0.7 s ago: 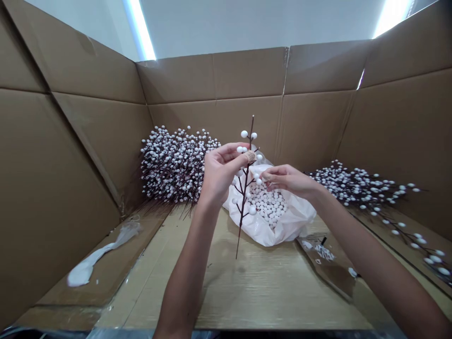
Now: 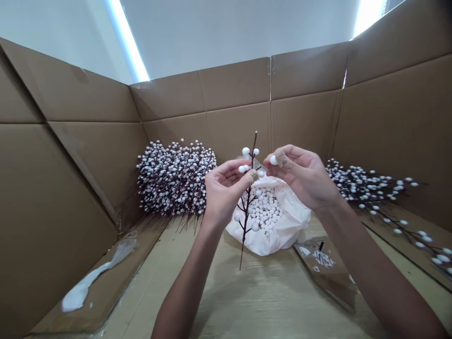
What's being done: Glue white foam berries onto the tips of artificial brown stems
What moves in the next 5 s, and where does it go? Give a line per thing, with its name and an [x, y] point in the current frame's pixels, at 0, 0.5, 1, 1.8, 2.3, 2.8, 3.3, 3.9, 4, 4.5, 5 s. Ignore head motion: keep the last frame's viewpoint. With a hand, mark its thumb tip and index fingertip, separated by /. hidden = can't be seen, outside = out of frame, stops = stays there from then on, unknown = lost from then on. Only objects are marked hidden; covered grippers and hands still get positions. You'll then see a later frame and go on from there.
brown stem with many white berries: [248, 199] [251, 199] [250, 196] [250, 194] [250, 195] [249, 195] [241, 199] [236, 207] [230, 207] [226, 213] [222, 219]
white foam berry: [273, 160] [270, 166] [266, 168] [262, 169] [261, 165] [251, 160] [239, 172] [237, 177] [232, 177] [235, 188] [234, 193]
left hand: [258, 174]/[252, 166] [263, 176]/[258, 168] [264, 176]/[260, 168] [261, 176]/[258, 169] [259, 174]/[254, 166] [250, 168]/[245, 163] [232, 162]/[227, 158] [231, 164]/[220, 161] [229, 164]/[216, 160] [233, 171]/[219, 159] [232, 175]/[218, 160]
right hand: [275, 156]/[274, 159] [274, 162]/[273, 165] [268, 164]/[266, 166] [264, 165]/[263, 169] [269, 160]/[259, 165] [246, 193]/[245, 178] [238, 203]/[240, 195] [242, 206]/[236, 197] [252, 195]/[241, 196] [250, 207]/[247, 206] [245, 200]/[247, 201]

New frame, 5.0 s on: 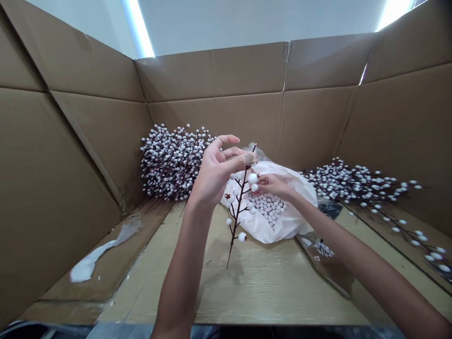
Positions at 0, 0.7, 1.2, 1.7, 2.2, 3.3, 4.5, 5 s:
brown stem with many white berries: [239, 202] [247, 205] [262, 204] [261, 203] [255, 201] [223, 190] [181, 141] [161, 155]
white foam berry: [253, 178] [258, 186] [274, 191] [275, 191] [269, 189] [223, 160] hidden hidden
white foam berry: hidden [293, 157] [301, 155] [293, 160] [285, 160] [215, 132] [174, 105] hidden
left hand: [253, 159]/[239, 143] [272, 164]/[253, 150] [289, 173]/[266, 156] [287, 173]/[265, 157] [277, 172]/[257, 157] [220, 144]/[191, 141] [106, 159]/[104, 160] [78, 170]/[74, 169]
right hand: [251, 189]/[252, 191] [295, 161]/[289, 152] [305, 149]/[308, 156] [296, 156]/[305, 162] [289, 155]/[295, 163] [248, 225]/[238, 205] [171, 147]/[175, 150] [143, 150]/[148, 152]

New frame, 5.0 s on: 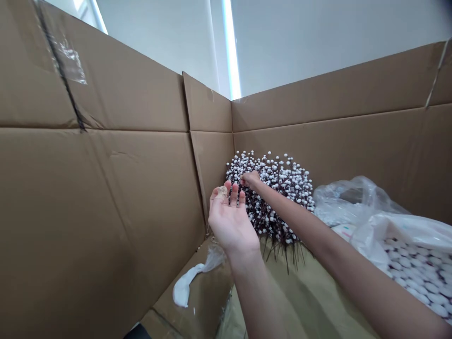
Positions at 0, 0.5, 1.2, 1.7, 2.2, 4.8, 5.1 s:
left hand: [221, 192]/[219, 192] [218, 193]/[216, 193] [249, 178]/[250, 177] outside unknown

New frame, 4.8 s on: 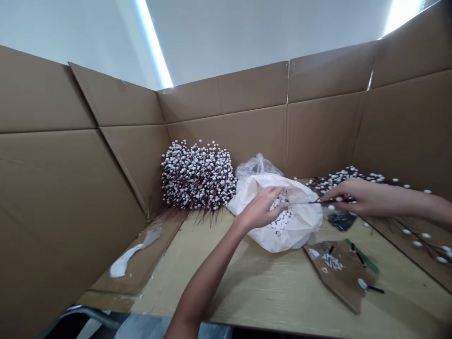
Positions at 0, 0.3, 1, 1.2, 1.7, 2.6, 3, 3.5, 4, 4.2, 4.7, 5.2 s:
mostly bare brown stem: [305, 202] [298, 220] [277, 212] [270, 211] [270, 207] [272, 207] stops
left hand: [288, 205]/[290, 192] [284, 240]/[292, 237] [282, 247]/[281, 247] [280, 247]/[278, 247] [281, 248]/[278, 246] [281, 249]/[279, 249] stops

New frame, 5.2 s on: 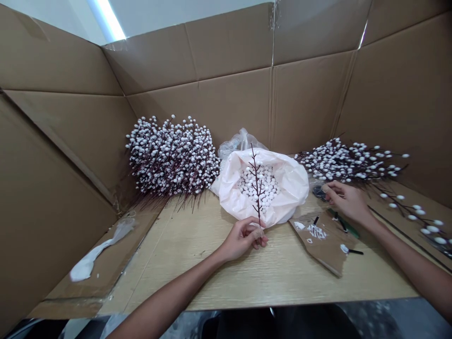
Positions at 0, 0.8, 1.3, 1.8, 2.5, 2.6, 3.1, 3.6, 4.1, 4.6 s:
mostly bare brown stem: [257, 187] [254, 184] [257, 185] [257, 185] [280, 171] [281, 175] [281, 178] [279, 177] [250, 181] [249, 181]
small black glue applicator stick: [355, 251] [355, 251] [356, 245] [369, 234] hidden hidden hidden [314, 222] [294, 182] [268, 194]
left hand: [267, 230]/[265, 230] [265, 225]/[262, 222] [267, 226]/[264, 223] [266, 227]/[263, 223] [289, 218]/[289, 218] [289, 221]/[289, 221] [288, 225]/[288, 226] [287, 224]/[286, 224] [267, 222]/[264, 221] [265, 220]/[263, 220]
right hand: [324, 188]/[322, 191] [358, 186]/[355, 189] [357, 248]/[354, 246] [369, 236]/[371, 242] [321, 221]/[309, 223] [319, 221]/[309, 223] [315, 222]/[307, 226] [315, 215]/[316, 225] [296, 180]/[291, 180] [271, 194]/[270, 194]

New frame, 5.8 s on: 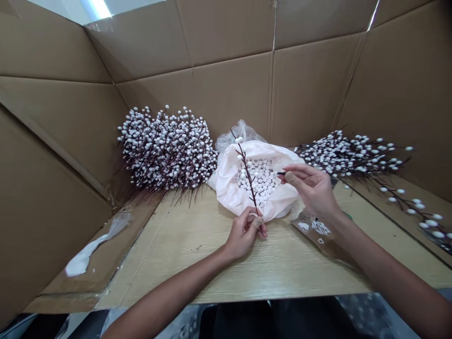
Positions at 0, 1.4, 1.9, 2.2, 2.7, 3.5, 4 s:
mostly bare brown stem: [249, 177] [262, 177] [262, 176] [262, 177] [264, 176] stops
small black glue applicator stick: [282, 173] [290, 164] [282, 171] [283, 170] [286, 146] [282, 149] [289, 133]
left hand: [263, 218]/[262, 219] [267, 223]/[267, 225] stops
right hand: [285, 176]/[285, 170] [294, 168]/[294, 164] [286, 174]/[287, 172] [287, 173]/[288, 170] [295, 150]/[293, 145] [289, 156]/[285, 150] [297, 139]/[296, 133]

